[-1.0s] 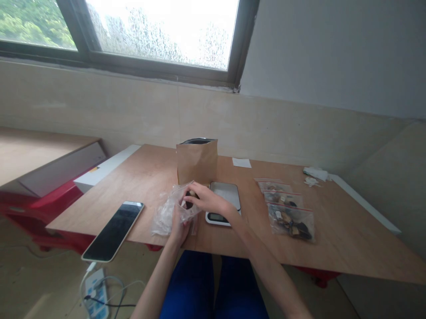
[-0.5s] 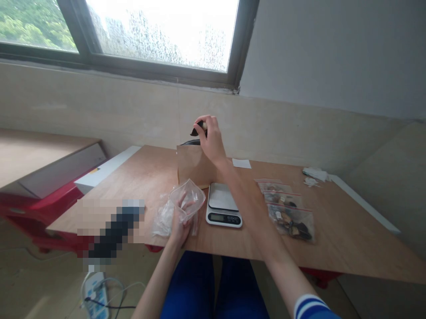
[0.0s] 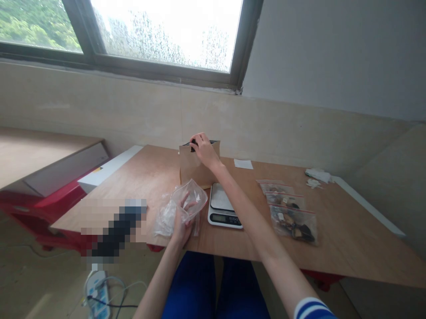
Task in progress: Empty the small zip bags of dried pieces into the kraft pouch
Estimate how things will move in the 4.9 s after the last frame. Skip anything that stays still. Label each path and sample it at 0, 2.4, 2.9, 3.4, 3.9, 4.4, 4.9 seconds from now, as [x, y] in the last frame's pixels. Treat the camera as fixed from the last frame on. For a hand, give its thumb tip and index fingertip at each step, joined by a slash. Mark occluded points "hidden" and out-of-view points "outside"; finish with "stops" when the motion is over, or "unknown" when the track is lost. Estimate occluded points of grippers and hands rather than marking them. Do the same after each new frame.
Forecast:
small clear zip bag: [190, 200] [188, 200] [188, 200] [189, 200] [199, 210] [211, 209] [205, 204]
left hand: [185, 200]/[189, 192] [189, 203]/[189, 193] [190, 204]/[189, 193] [190, 203]/[191, 194] [192, 201]/[192, 196] [198, 202]/[198, 198] [191, 200]/[184, 190]
right hand: [191, 143]/[189, 142] [199, 142]/[197, 140] [200, 143]/[197, 141] [198, 148]/[195, 151] [210, 189]/[205, 184] [233, 196]/[232, 192] [217, 216]/[213, 212]

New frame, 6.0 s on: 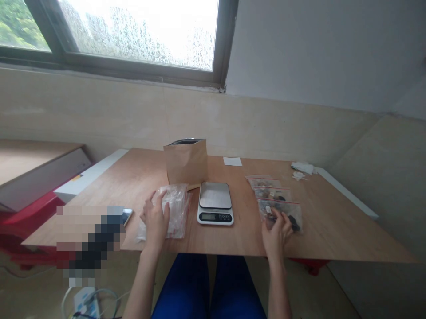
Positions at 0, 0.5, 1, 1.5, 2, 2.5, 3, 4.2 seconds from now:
small clear zip bag: [281, 216] [280, 216] [233, 232] [218, 237] [215, 231] [216, 233] [216, 227] [214, 232]
left hand: [167, 202]/[165, 192] [175, 210]/[174, 201] [222, 222]/[222, 210] [219, 214]/[214, 224] [215, 212]/[212, 222] [219, 216]/[215, 227] [198, 206]/[194, 219] [201, 207]/[209, 207]
right hand: [267, 218]/[271, 211] [271, 219]/[268, 222] [254, 210]/[255, 214] [227, 211]/[230, 214] [213, 220]/[212, 229] [216, 218]/[217, 232] [241, 210]/[241, 225] [218, 219]/[215, 210]

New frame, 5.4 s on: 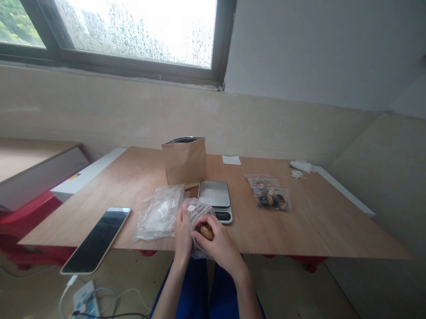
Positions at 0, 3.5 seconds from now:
small clear zip bag: [196, 223] [174, 209]
handful of brown dried pieces: [206, 231] [185, 141]
left hand: [187, 204]/[195, 203] [164, 200]/[170, 204]
right hand: [195, 233]/[196, 228] [180, 143]/[179, 145]

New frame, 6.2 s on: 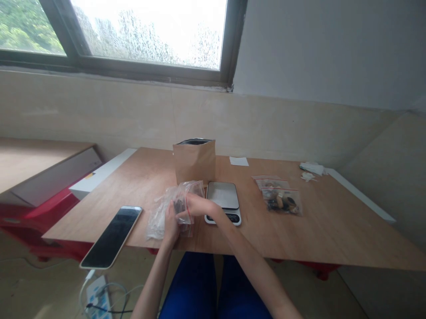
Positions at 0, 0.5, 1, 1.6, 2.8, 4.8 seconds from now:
small clear zip bag: [186, 203] [187, 205] [186, 203] [188, 189] [189, 194] [198, 196]
handful of dark dried pieces: hidden hidden [185, 200] [188, 186] [187, 136] hidden

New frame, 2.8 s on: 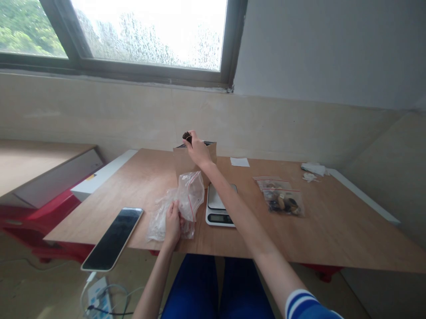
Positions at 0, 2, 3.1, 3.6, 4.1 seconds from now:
small clear zip bag: [190, 195] [199, 197] [200, 220] [179, 213] [180, 214]
small clear zip bag: [284, 203] [284, 203] [284, 203] [285, 204] [278, 210]
left hand: [179, 200]/[179, 210] [182, 199]/[185, 205] [189, 193]/[189, 200] [166, 193]/[157, 187] [185, 207]/[185, 200]
right hand: [185, 140]/[186, 134] [213, 185]/[220, 177] [223, 193]/[226, 189] [269, 209]/[278, 202] [280, 219]/[280, 215]

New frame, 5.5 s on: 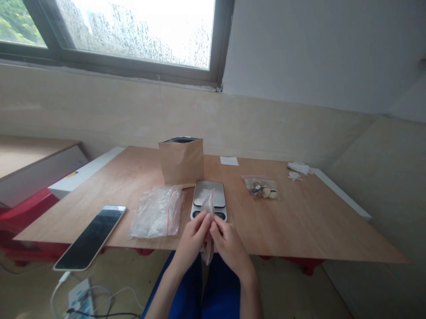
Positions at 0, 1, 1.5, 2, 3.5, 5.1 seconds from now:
small clear zip bag: [208, 226] [213, 233] [212, 232] [211, 225] [178, 193] [167, 195]
handful of tan dried slices: hidden hidden hidden hidden [243, 219] [190, 131]
left hand: [213, 215]/[208, 230] [203, 215]/[215, 212] [194, 212]/[200, 209] [204, 215]/[203, 208] [166, 188]/[177, 188] [163, 193]/[169, 192]
right hand: [210, 221]/[204, 230] [238, 216]/[235, 228] [219, 220]/[224, 215] [205, 220]/[206, 205] [248, 206]/[247, 210] [184, 128]/[189, 129]

